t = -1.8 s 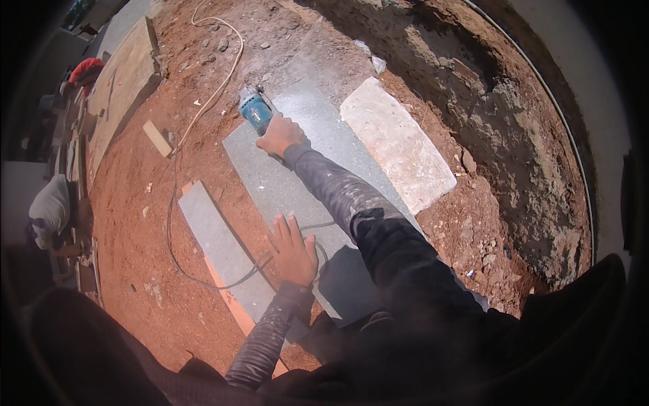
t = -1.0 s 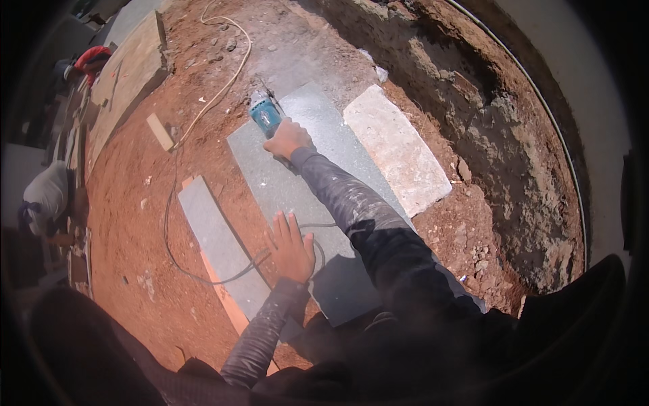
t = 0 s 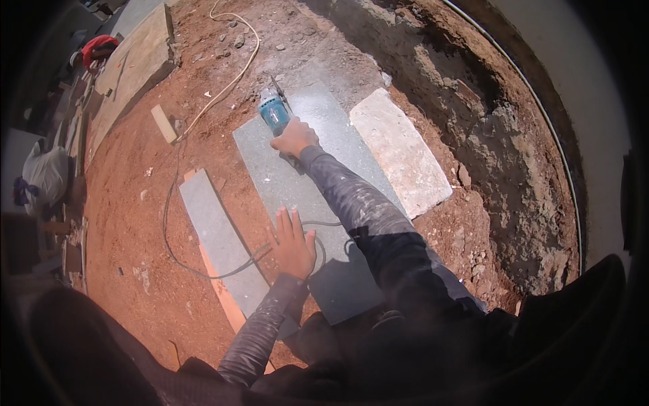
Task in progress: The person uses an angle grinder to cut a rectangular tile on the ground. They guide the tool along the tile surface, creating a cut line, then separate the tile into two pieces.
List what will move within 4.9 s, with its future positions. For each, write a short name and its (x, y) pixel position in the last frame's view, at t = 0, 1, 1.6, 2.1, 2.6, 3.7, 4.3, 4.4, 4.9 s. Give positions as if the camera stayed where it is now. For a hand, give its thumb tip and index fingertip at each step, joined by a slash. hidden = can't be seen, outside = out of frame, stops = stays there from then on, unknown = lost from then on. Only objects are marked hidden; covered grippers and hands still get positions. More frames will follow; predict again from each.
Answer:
teal angle grinder: (275, 114) (279, 118) (280, 121) (281, 122) (282, 123) (285, 128) stops
right hand: (277, 143)/(296, 128) (280, 148)/(300, 134) (282, 151)/(300, 135) (283, 153)/(301, 137) (284, 155)/(303, 139) (287, 158)/(305, 142) (288, 161)/(308, 144) unknown

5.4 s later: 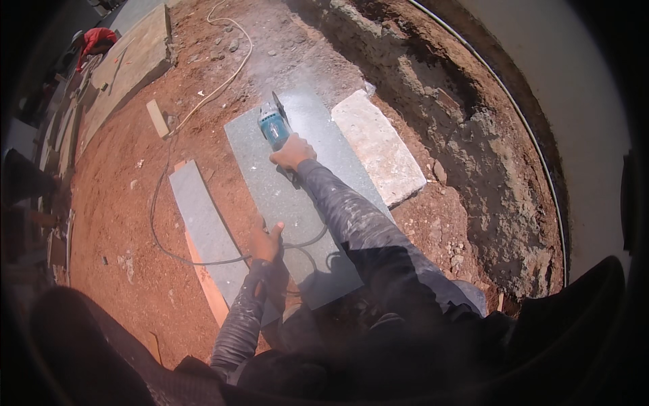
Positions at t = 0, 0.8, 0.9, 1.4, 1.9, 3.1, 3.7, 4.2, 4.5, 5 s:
teal angle grinder: (274, 128) (276, 132) (276, 132) (276, 134) (278, 136) (280, 140) (281, 142) stops
right hand: (275, 158)/(294, 144) (278, 161)/(296, 146) (279, 162)/(297, 147) (279, 163)/(297, 148) (280, 166)/(299, 150) (283, 171)/(301, 155) (284, 173)/(303, 156) stops

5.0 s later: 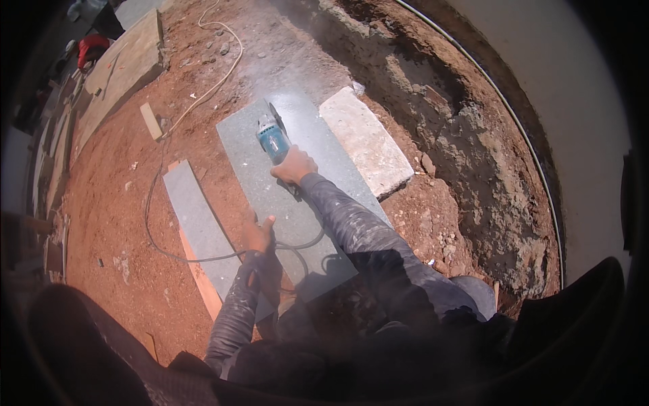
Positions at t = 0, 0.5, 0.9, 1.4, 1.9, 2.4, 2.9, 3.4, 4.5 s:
teal angle grinder: (273, 142) (275, 144) (276, 146) (276, 148) (279, 150) (280, 152) (280, 154) (282, 156) (283, 160)

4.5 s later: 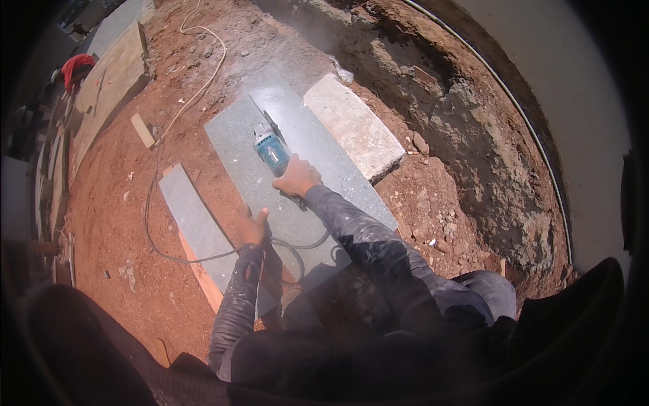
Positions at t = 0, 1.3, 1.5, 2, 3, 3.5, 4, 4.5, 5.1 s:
teal angle grinder: (272, 152) (276, 157) (278, 159) (279, 161) (283, 168) (279, 169) (277, 175) (278, 173) (285, 175)
left hand: (264, 209)/(248, 206) (267, 210)/(246, 204) (267, 210)/(247, 205) (268, 210)/(247, 204) (264, 209)/(247, 208) (254, 214)/(241, 212) (244, 218)/(234, 216) (249, 207)/(240, 204) (255, 205)/(245, 214)
right hand: (278, 184)/(296, 163) (283, 190)/(302, 170) (284, 191)/(303, 170) (287, 194)/(305, 174) (290, 202)/(307, 183) (288, 203)/(302, 184) (281, 208)/(297, 190) (285, 205)/(301, 184) (291, 208)/(308, 187)

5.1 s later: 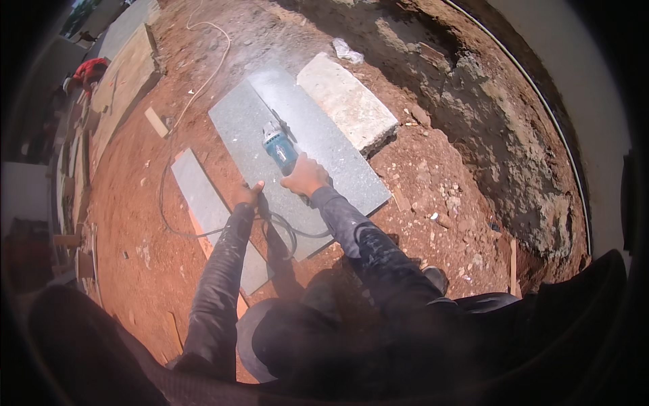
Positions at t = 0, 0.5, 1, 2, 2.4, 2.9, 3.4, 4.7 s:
teal angle grinder: (281, 150) (281, 152) (283, 153) (288, 156) (291, 158) (292, 161) (293, 165) (299, 171)
right hand: (287, 181)/(305, 161) (288, 183)/(306, 163) (291, 184)/(310, 165) (296, 189)/(313, 170) (298, 189)/(314, 171) unknown

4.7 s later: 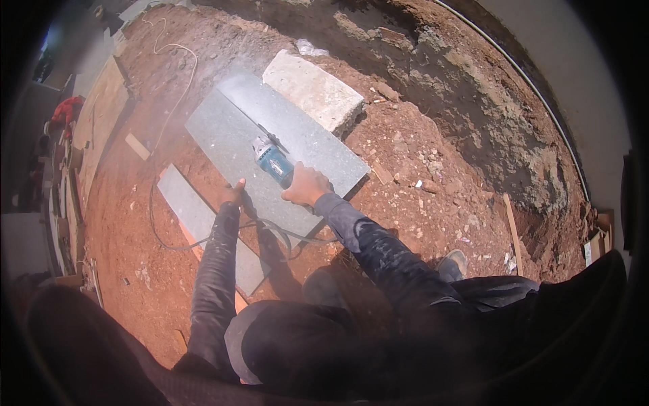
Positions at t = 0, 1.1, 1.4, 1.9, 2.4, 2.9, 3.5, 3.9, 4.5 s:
teal angle grinder: (275, 163) (279, 169) (282, 171) (284, 173) (285, 175) (288, 178) (293, 182) (295, 183) (286, 179)
right hand: (288, 193)/(301, 171) (294, 200)/(306, 177) (297, 202)/(308, 179) (299, 204)/(310, 182) (302, 207)/(313, 185) (306, 209)/(316, 188) (308, 212)/(320, 192) (311, 213)/(323, 193) (303, 209)/(313, 190)

